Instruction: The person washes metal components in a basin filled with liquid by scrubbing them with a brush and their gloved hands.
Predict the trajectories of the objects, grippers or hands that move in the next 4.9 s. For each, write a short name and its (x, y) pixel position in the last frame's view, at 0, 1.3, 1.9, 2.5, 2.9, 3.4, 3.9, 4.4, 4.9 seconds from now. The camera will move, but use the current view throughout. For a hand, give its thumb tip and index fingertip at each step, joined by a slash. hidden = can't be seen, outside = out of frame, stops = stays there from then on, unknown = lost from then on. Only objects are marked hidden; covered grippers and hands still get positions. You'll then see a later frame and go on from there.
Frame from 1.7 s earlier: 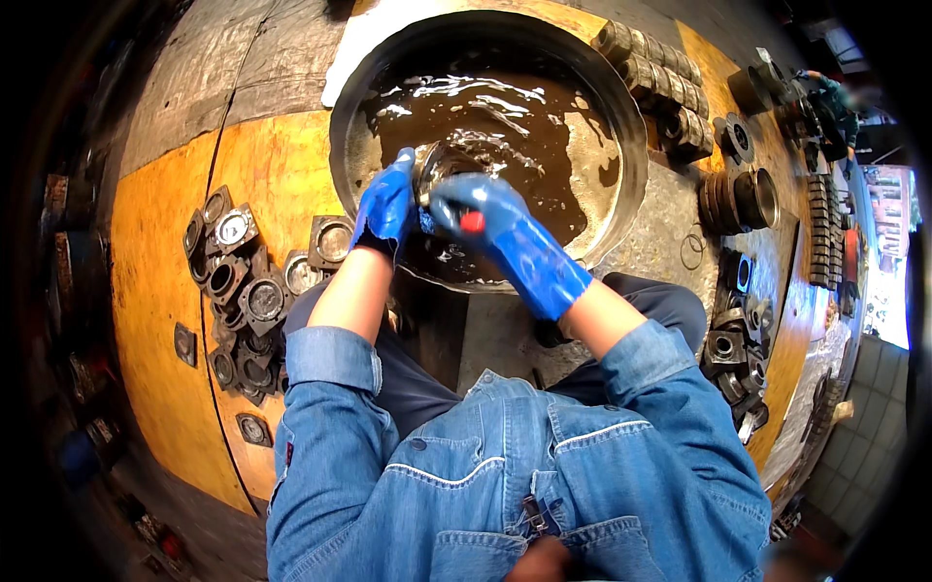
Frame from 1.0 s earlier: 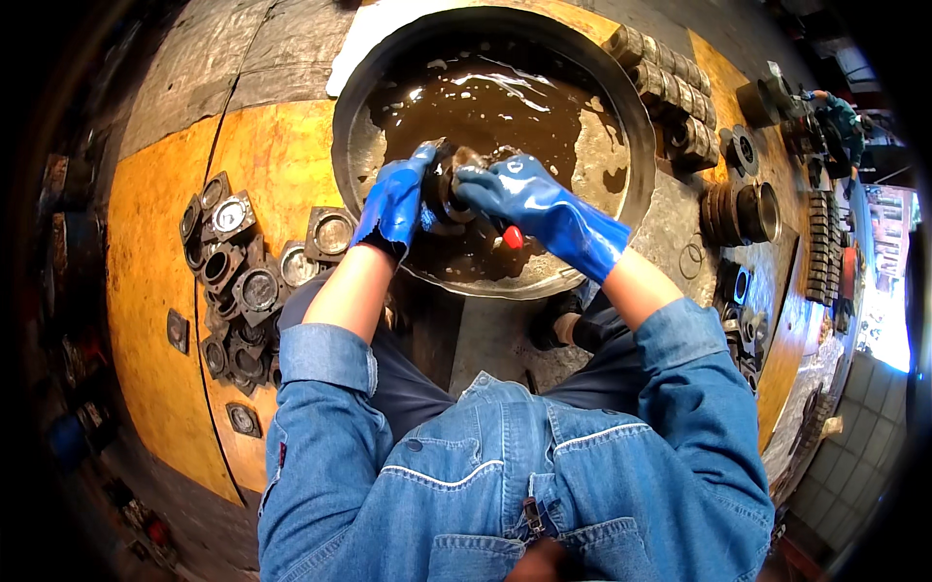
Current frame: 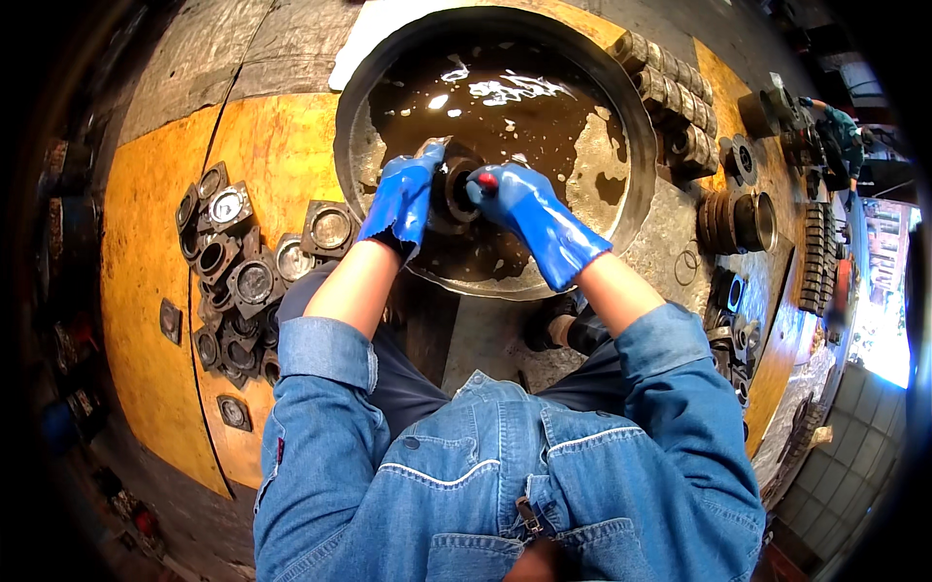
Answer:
square metal housing with round bore: (454, 189) (463, 185) (462, 187) (462, 188) (434, 196) (464, 186) (460, 189) (468, 189) (499, 201)
brush with red-tipped handle: (479, 183) (518, 229) (539, 172) (534, 163) (454, 175) (509, 230) (513, 142) (534, 204) (534, 194)
left hand: (447, 140)/(455, 164) (437, 141)/(445, 166) (442, 142)/(450, 167) (444, 140)/(455, 166) (421, 145)/(440, 168) (436, 143)/(441, 154) (435, 143)/(440, 166) (475, 148)/(459, 149) (522, 168)/(486, 161)
right hand: (477, 185)/(492, 187) (509, 208)/(503, 215) (530, 161)/(526, 163) (531, 158)/(527, 162) (440, 165)/(446, 171) (497, 221)/(495, 221) (499, 143)/(498, 139) (523, 196)/(527, 206) (528, 182)/(521, 178)

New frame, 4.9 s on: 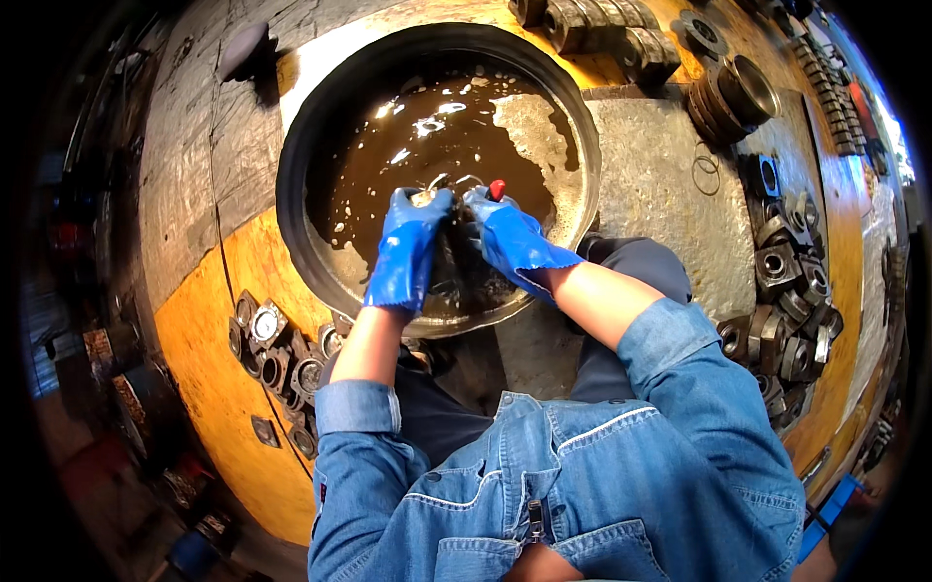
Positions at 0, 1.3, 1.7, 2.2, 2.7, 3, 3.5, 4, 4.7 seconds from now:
square metal housing with round bore: (453, 230) (436, 244) (443, 236) (428, 235) (420, 236) (410, 249) (407, 255) (416, 240) (418, 241)
brush with red-tipped handle: (484, 202) (485, 195) (465, 202) (462, 188) (497, 185) (473, 179) (454, 218) (464, 197) (458, 199)
left hand: (450, 191)/(426, 198) (426, 300)/(407, 242) (456, 258)/(419, 231) (452, 251)/(423, 220) (433, 274)/(393, 249) (413, 289)/(382, 271) (423, 283)/(391, 261) stops
right hand: (468, 196)/(465, 194) (474, 194)/(470, 198) (455, 201)/(448, 213) (452, 185)/(448, 182) (483, 198)/(488, 204) (463, 184)/(464, 200) (445, 214)/(438, 212) (450, 202)/(441, 202) (445, 205)/(438, 200)

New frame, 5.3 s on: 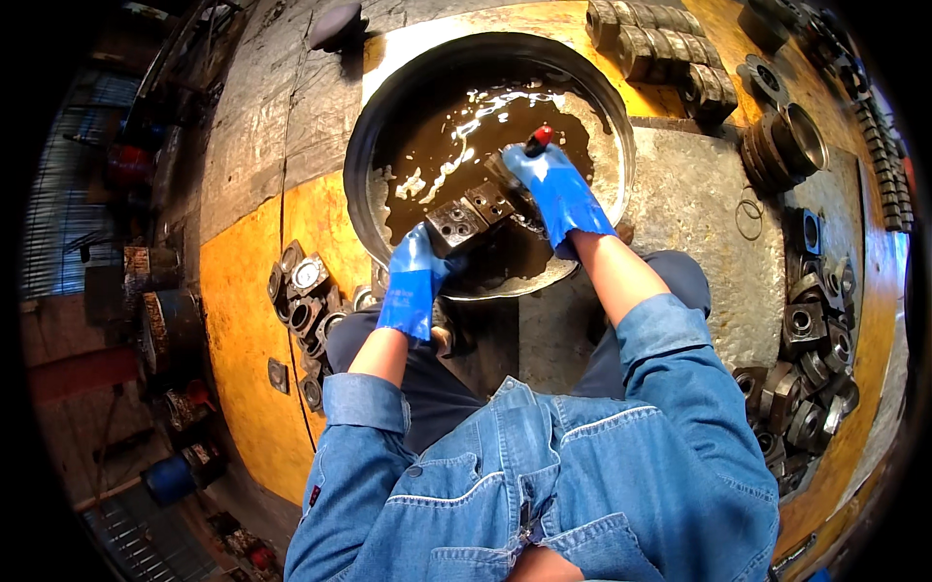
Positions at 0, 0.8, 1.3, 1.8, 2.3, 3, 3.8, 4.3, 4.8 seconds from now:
brush with red-tipped handle: (520, 160) (504, 188) (548, 181) (499, 171) (496, 182) (485, 202) (518, 171) (508, 171) (547, 173)
right hand: (517, 156)/(518, 172) (488, 203)/(501, 210) (537, 186)/(545, 190) (479, 187)/(491, 186) (470, 200)/(469, 196) (473, 200)/(470, 194) (512, 172)/(515, 170) (499, 175)/(504, 179) (534, 174)/(544, 177)

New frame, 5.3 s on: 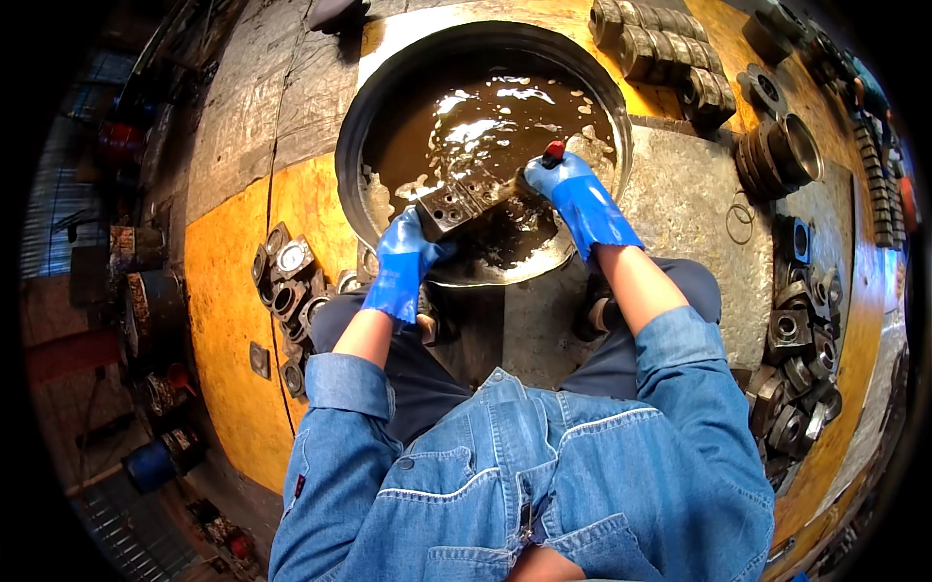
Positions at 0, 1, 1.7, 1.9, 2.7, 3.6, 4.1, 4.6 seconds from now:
square metal housing with round bore: (457, 205) (459, 206) (452, 205) (452, 207) (450, 209) (484, 177) (468, 190) (475, 198)
brush with red-tipped handle: (536, 167) (497, 153) (494, 177) (515, 164) (515, 160) (556, 120) (577, 99) (577, 99)
left hand: (447, 246)/(429, 218) (451, 245)/(427, 216) (454, 242)/(430, 210) (450, 245)/(431, 214) (449, 245)/(433, 208) (502, 192)/(487, 190) (458, 195)/(459, 207) (466, 182)/(476, 201)
right hand: (529, 168)/(535, 178) (487, 154)/(487, 169) (479, 193)/(489, 198) (506, 176)/(515, 183) (507, 165)/(509, 168) (519, 168)/(517, 163) (475, 254)/(479, 238) (478, 220)/(475, 227)

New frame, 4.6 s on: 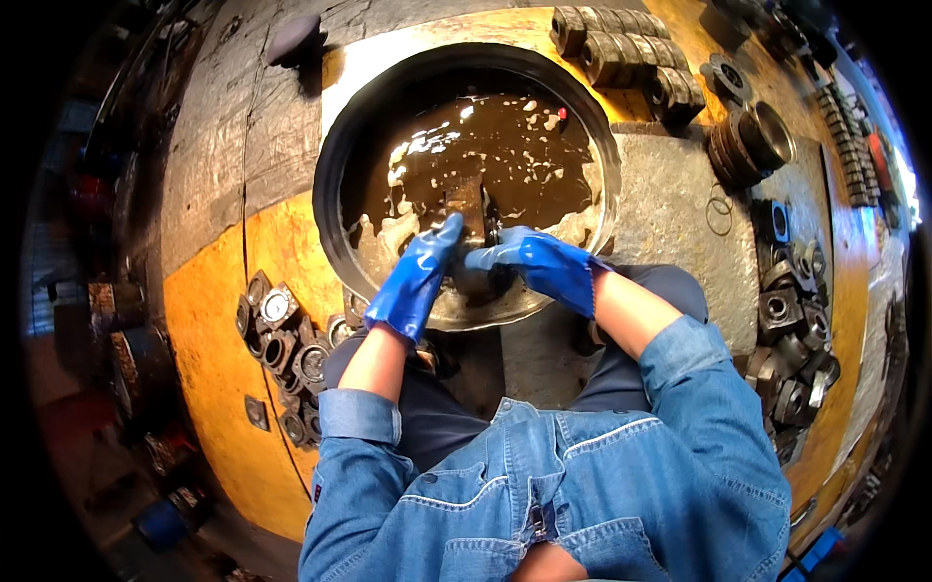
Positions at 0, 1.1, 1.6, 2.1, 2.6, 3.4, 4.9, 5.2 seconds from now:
square metal housing with round bore: (469, 230) (523, 268) (526, 279) (528, 274) (525, 278) (522, 285) (514, 288) (521, 282)
left hand: (457, 213)/(466, 230) (487, 241)/(494, 199) (491, 207)/(520, 208) (500, 198)/(526, 202) (499, 203)/(522, 211) (485, 209)/(518, 214) (479, 229)/(504, 205) (488, 212)/(513, 202)
right hand: (478, 256)/(473, 262) (482, 269)/(525, 265) (502, 271)/(547, 266) (503, 271)/(526, 265) (484, 289)/(537, 251) (486, 286)/(539, 253) (473, 288)/(509, 267) (477, 287)/(521, 264)

